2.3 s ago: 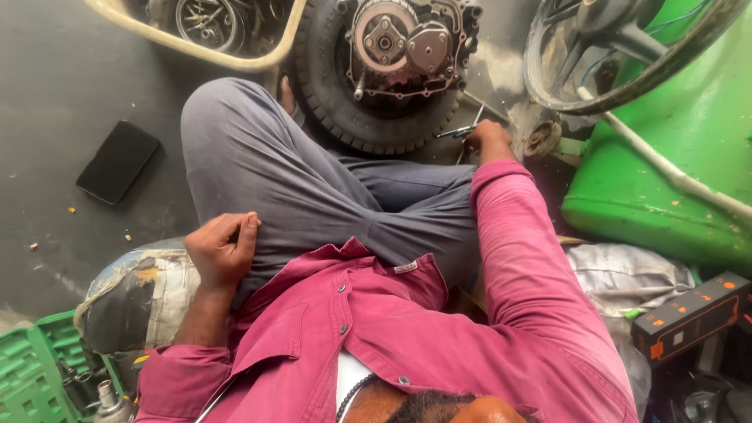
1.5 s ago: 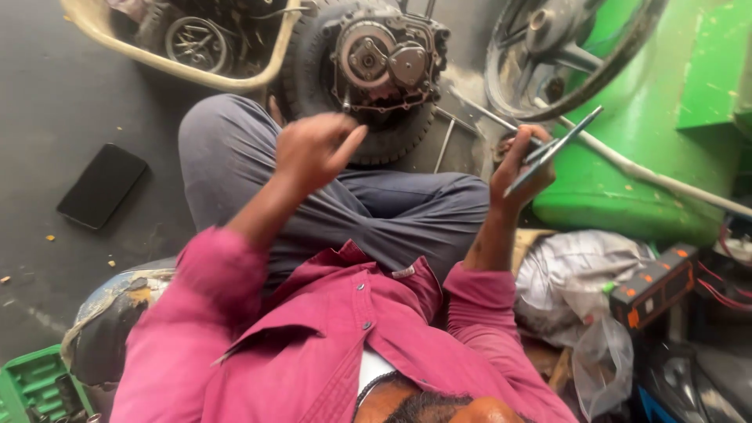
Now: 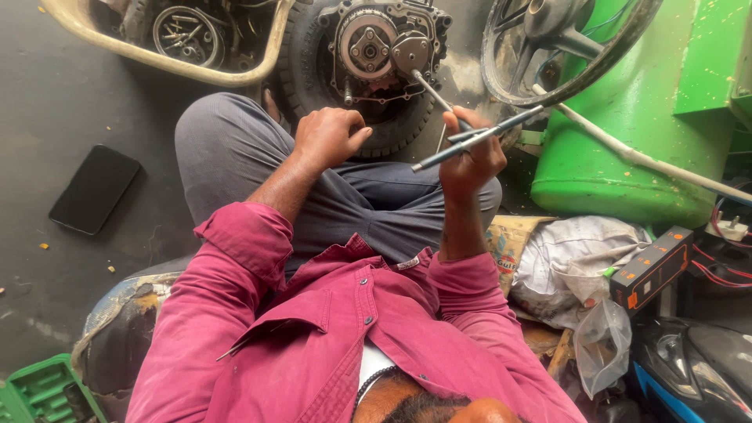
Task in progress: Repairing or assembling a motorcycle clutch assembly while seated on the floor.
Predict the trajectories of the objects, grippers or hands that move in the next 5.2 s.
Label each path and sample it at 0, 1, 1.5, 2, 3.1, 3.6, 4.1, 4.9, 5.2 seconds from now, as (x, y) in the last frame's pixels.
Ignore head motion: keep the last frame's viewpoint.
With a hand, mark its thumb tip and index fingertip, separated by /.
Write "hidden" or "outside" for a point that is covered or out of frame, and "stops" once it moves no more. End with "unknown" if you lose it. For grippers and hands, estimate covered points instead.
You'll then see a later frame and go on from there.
T-handle socket wrench with blue grip: (457, 119) (435, 125) (415, 133) (425, 141) (400, 127) (396, 121) (403, 140) (364, 187) (387, 161)
left hand: (370, 132)/(360, 129) (432, 151)/(429, 134) (392, 110)/(397, 57) (393, 96)/(394, 79) (398, 123)/(400, 85) (394, 103)/(396, 95) stops
right hand: (450, 118)/(461, 115) (439, 133)/(445, 107) (435, 130)/(426, 127) (441, 151)/(435, 156) (394, 121)/(400, 111) (365, 138)/(382, 119) (380, 152)/(387, 161) (328, 241)/(346, 233) (359, 193)/(360, 192)

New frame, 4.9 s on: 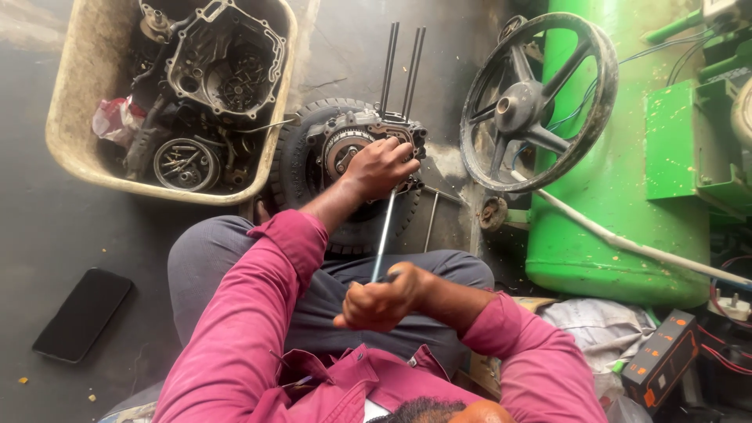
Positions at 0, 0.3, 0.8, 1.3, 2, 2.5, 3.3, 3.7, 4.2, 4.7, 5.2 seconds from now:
T-handle socket wrench with blue grip: (380, 255) (402, 232) (419, 225) (360, 248) (411, 223) (408, 227) (405, 233) (399, 224) (428, 233) (439, 225) (448, 219)
left hand: (406, 164)/(410, 161) (405, 166)/(411, 157) (396, 179)/(401, 170) (402, 180)/(406, 174) (395, 187)/(406, 171) (387, 190)/(403, 176) (395, 181)/(404, 172) (394, 183)/(406, 173) (399, 175)/(412, 168) (401, 168)/(416, 131) (404, 174)/(422, 138)
right hand: (345, 312)/(363, 302) (376, 264)/(377, 263) (405, 286)/(413, 261) (328, 339)/(326, 311) (467, 230)/(443, 254) (401, 268)/(406, 263) (367, 291)/(382, 267) (418, 294)/(393, 263) (442, 254)/(438, 260) (438, 244)/(453, 229) (456, 236)/(466, 230)

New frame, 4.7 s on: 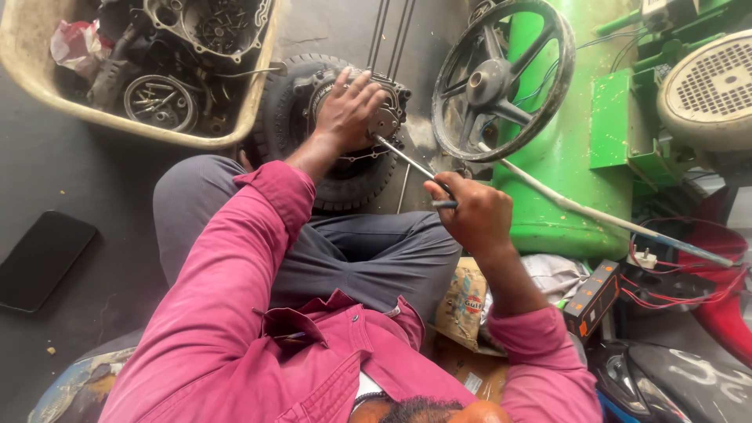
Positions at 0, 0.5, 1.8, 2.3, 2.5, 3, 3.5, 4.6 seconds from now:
T-handle socket wrench with blue grip: (425, 173) (437, 163) (394, 131) (387, 139) (375, 151) (397, 153) (391, 169) (396, 149)
left hand: (370, 129)/(384, 88) (373, 135)/(390, 95) (386, 141)/(393, 109) (390, 150)/(408, 116) (387, 143)/(410, 119) (385, 141)/(409, 120) (391, 134)/(404, 121) (382, 140)/(403, 127)
right hand: (427, 190)/(438, 175) (446, 179)/(454, 172) (377, 145)/(395, 131) (410, 185)/(400, 159) (393, 211)/(369, 180) (420, 212)/(382, 191) (401, 207)/(366, 230) (408, 167)/(392, 204)

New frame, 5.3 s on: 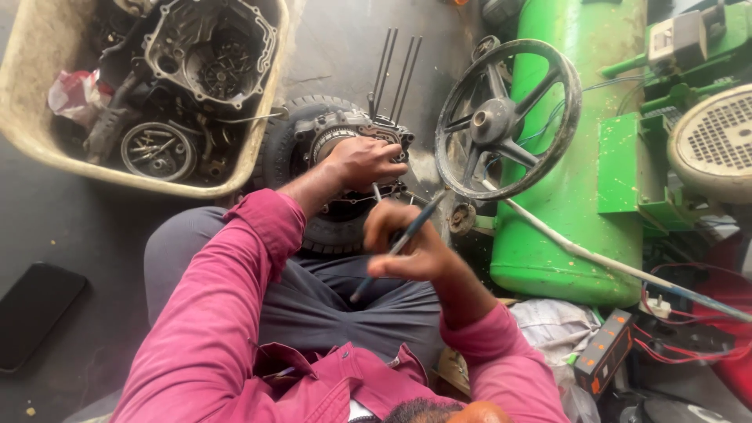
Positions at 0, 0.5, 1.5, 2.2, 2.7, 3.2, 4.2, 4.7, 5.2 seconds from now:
T-handle socket wrench with blue grip: (388, 223) (384, 208) (407, 225) (426, 213) (419, 194) (419, 222) (445, 231) (442, 225) (441, 225)
left hand: (383, 179)/(398, 169) (373, 180)/(395, 168) (389, 187)/(407, 176) (398, 172)/(414, 166) (399, 159)/(413, 147) (414, 149)/(412, 143) (428, 153)/(426, 147) (423, 149)/(419, 146) (428, 144)/(418, 142)
right hand: (365, 264)/(377, 254) (378, 233)/(382, 224) (409, 264)/(419, 256) (426, 261)/(426, 232) (417, 208)/(412, 195) (377, 249)/(383, 233) (414, 271)/(417, 265) (414, 271)/(417, 267) (415, 270)/(420, 272)

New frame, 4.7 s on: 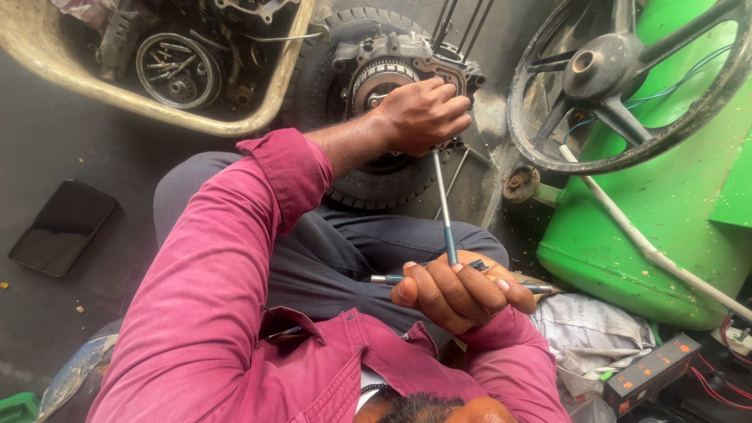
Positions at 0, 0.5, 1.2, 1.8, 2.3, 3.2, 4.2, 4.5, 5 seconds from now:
T-handle socket wrench with blue grip: (448, 228) (447, 226) (420, 215) (413, 209) (409, 215) (455, 197) (387, 229) (370, 231) (373, 233)
left hand: (445, 124)/(440, 120) (451, 119)/(440, 115) (418, 134)/(426, 121) (417, 138)/(418, 128) (413, 137)/(415, 127) (410, 135)/(418, 122) (391, 142)/(402, 130) (398, 132)/(401, 122) (401, 146)/(406, 135)
right hand: (406, 279)/(413, 271) (408, 277)/(416, 275) (371, 253)/(382, 271) (401, 292)/(401, 262) (427, 306)/(400, 275) (500, 229)/(489, 233) (349, 254)/(368, 241) (312, 259)/(341, 258) (375, 323)/(341, 289)

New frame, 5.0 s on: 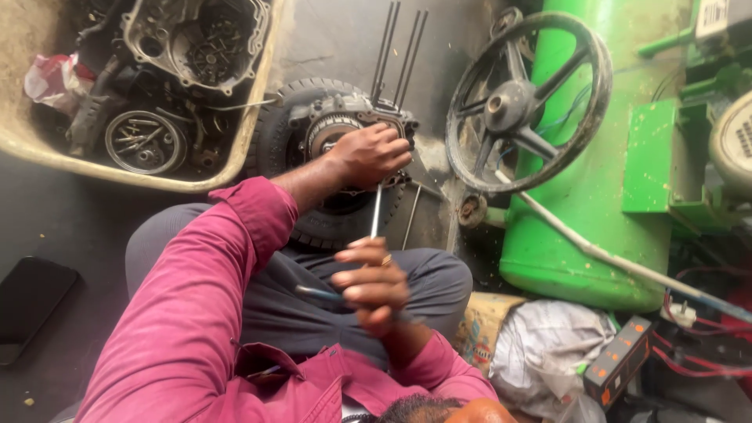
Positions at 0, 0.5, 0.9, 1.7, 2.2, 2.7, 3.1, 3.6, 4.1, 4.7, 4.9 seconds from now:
T-handle socket wrench with blue grip: (374, 235) (390, 236) (411, 226) (409, 229) (409, 242) (390, 226) (381, 244) (401, 240) (438, 254) (429, 288) (431, 277)
left hand: (393, 167)/(396, 156) (388, 160)/(394, 151) (385, 169)/(391, 157) (389, 171)/(396, 153) (380, 167)/(390, 152) (379, 169)/(389, 158) (383, 168)/(390, 158) (388, 169)/(395, 157) (389, 158)/(394, 145) (393, 172)/(391, 126) (403, 183)/(397, 113)
right hand: (384, 316)/(350, 291) (401, 296)/(382, 315) (408, 288)/(442, 296) (406, 248)/(419, 211) (395, 281)/(373, 263) (344, 260)/(360, 241) (333, 278)/(365, 276) (444, 320)/(390, 328) (445, 267)/(442, 248) (464, 296)/(440, 294) (464, 292)/(442, 290)

